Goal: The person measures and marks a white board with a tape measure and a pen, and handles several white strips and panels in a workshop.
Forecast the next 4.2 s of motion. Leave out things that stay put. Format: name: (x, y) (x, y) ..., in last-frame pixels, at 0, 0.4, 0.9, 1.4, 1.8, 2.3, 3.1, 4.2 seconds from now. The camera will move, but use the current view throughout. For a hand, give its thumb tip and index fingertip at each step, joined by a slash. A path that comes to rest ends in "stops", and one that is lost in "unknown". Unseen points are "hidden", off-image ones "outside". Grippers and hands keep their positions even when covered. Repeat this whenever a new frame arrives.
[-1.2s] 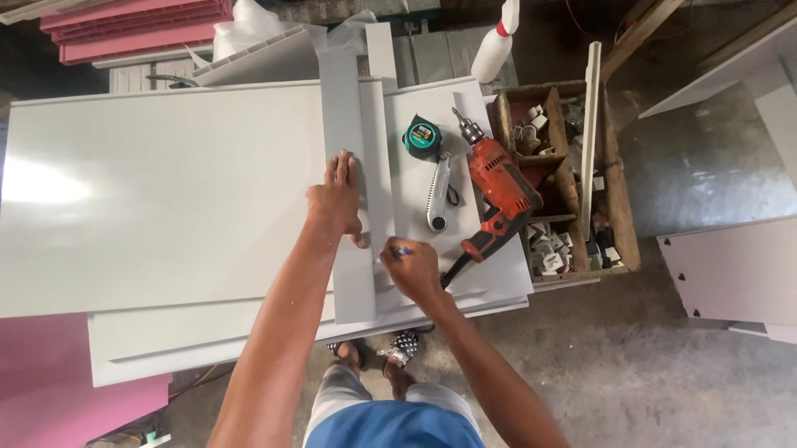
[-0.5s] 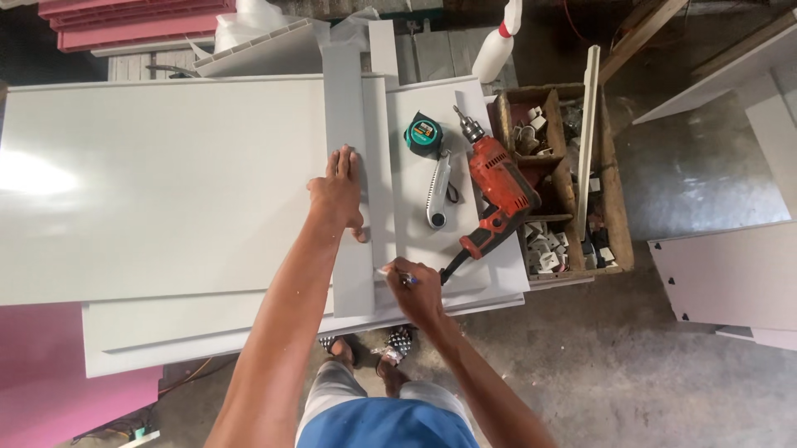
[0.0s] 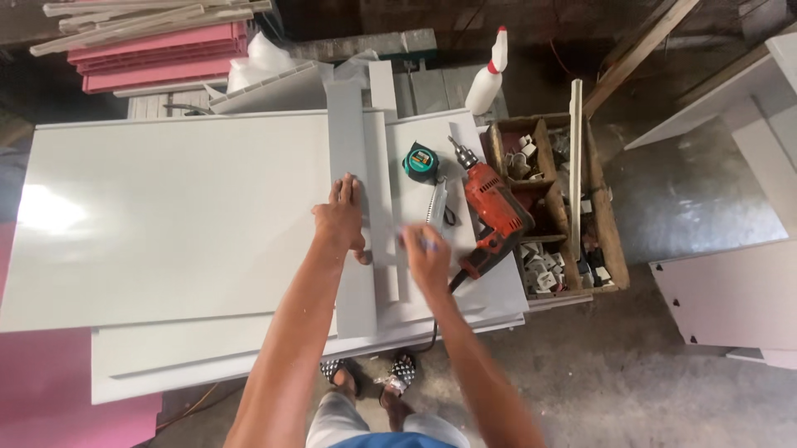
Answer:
long gray flat strip: (351, 208) (352, 207) (349, 205) (350, 214) (348, 203) (224, 251) (157, 228) (173, 249)
blue pen: (422, 243) (397, 182) (396, 187) (397, 208) (425, 296) (328, 304) (266, 216) hidden
left hand: (361, 261)/(356, 186) (362, 259)/(356, 186) (357, 254)/(355, 186) (356, 251)/(356, 185) (380, 244)/(346, 202) (233, 294)/(218, 252) (151, 267)/(144, 224) (134, 283)/(143, 245)
right hand: (404, 230)/(403, 241) (384, 180)/(380, 185) (380, 185)/(383, 198) (386, 206)/(386, 220) (412, 285)/(410, 273) (332, 316)/(318, 289) (267, 228)/(262, 200) (276, 235)/(286, 211)

